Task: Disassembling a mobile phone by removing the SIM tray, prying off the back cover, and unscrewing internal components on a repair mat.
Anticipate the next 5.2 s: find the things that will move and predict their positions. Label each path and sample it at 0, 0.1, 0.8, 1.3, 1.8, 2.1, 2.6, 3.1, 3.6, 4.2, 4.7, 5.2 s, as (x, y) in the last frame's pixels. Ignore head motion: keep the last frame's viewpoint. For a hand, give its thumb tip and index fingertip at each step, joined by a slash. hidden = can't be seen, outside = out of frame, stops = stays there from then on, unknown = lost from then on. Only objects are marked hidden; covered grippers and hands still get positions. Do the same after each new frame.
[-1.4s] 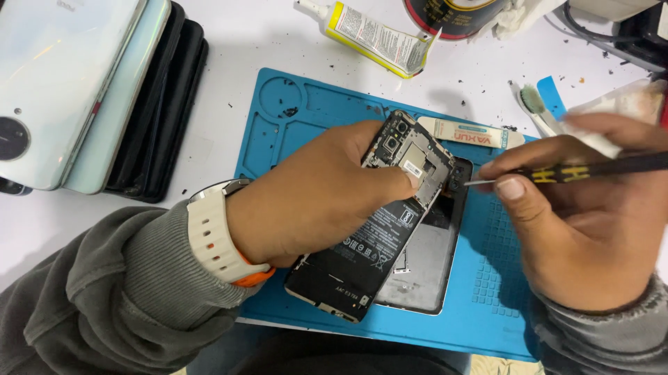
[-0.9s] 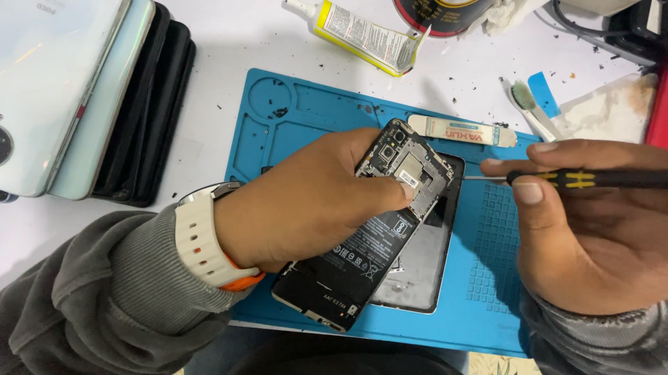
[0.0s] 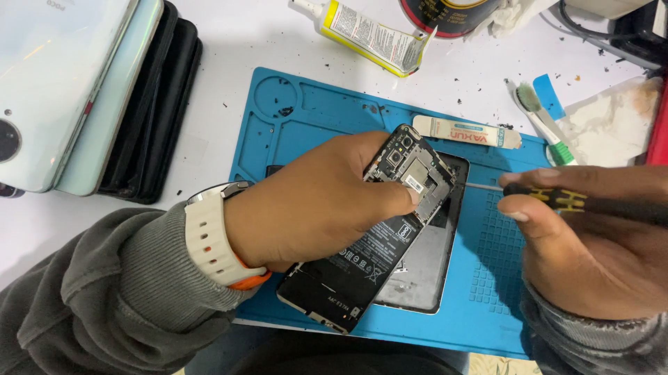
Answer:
opened smartphone with exposed battery: (373, 231) (372, 231) (370, 237) (371, 234) (369, 230) (370, 233) (369, 230) (368, 225) (367, 237) (366, 238) (364, 235) (359, 227)
black and yellow precision screwdriver: (574, 201) (575, 204) (566, 204) (573, 195) (570, 192) (575, 192) (575, 188) (590, 176) (487, 178) (483, 179) (478, 179) (484, 180)
left hand: (411, 194)/(409, 196) (412, 194)/(410, 197) (409, 199)/(396, 202) (409, 198)/(401, 200) (409, 192)/(404, 197) (409, 195)/(400, 200) (408, 193)/(398, 197) (406, 188)/(399, 192) (402, 203)/(392, 204) (403, 207)/(385, 207) (401, 203)/(389, 206) (394, 190)/(378, 197)
right hand: (501, 178)/(534, 181) (508, 186)/(544, 188) (556, 209)/(564, 165) (580, 202)/(580, 177) (587, 196)/(592, 173) (586, 205)/(599, 175) (588, 189)/(590, 166) (604, 181)/(597, 161) (458, 201)/(542, 112) (467, 202)/(520, 119) (453, 207)/(518, 117) (467, 201)/(512, 121)

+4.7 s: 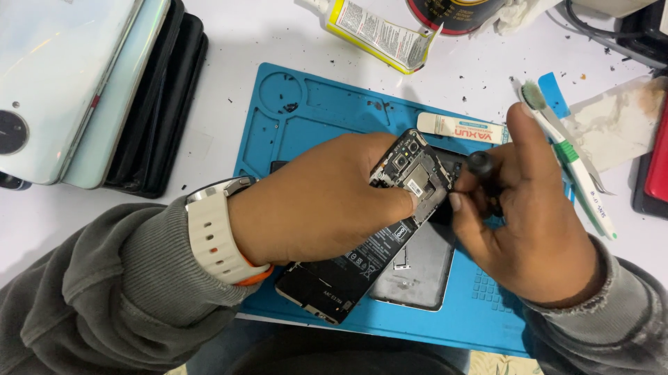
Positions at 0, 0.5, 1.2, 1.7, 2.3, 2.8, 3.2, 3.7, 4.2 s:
opened smartphone with exposed battery: (369, 229) (365, 222) (371, 229) (370, 237) (367, 246) (370, 245) (370, 240) stops
black and yellow precision screwdriver: (483, 176) (489, 176) (579, 199) (563, 209) (546, 206) (565, 220) (559, 226) (566, 211) (558, 222)
left hand: (407, 198)/(395, 200) (400, 185)/(384, 192) (407, 196)/(392, 201) (408, 207)/(396, 210) (408, 236)/(410, 222) (408, 233)/(408, 222) (403, 228)/(406, 216) (410, 222)/(391, 210) (412, 164)/(447, 111)
right hand: (458, 204)/(524, 113) (472, 198)/(519, 117) (621, 192)/(566, 160) (568, 210)/(552, 187) (551, 199)/(535, 180) (574, 219)/(578, 193) (550, 236)/(571, 205) (568, 220)/(553, 198) (549, 227)/(571, 194)

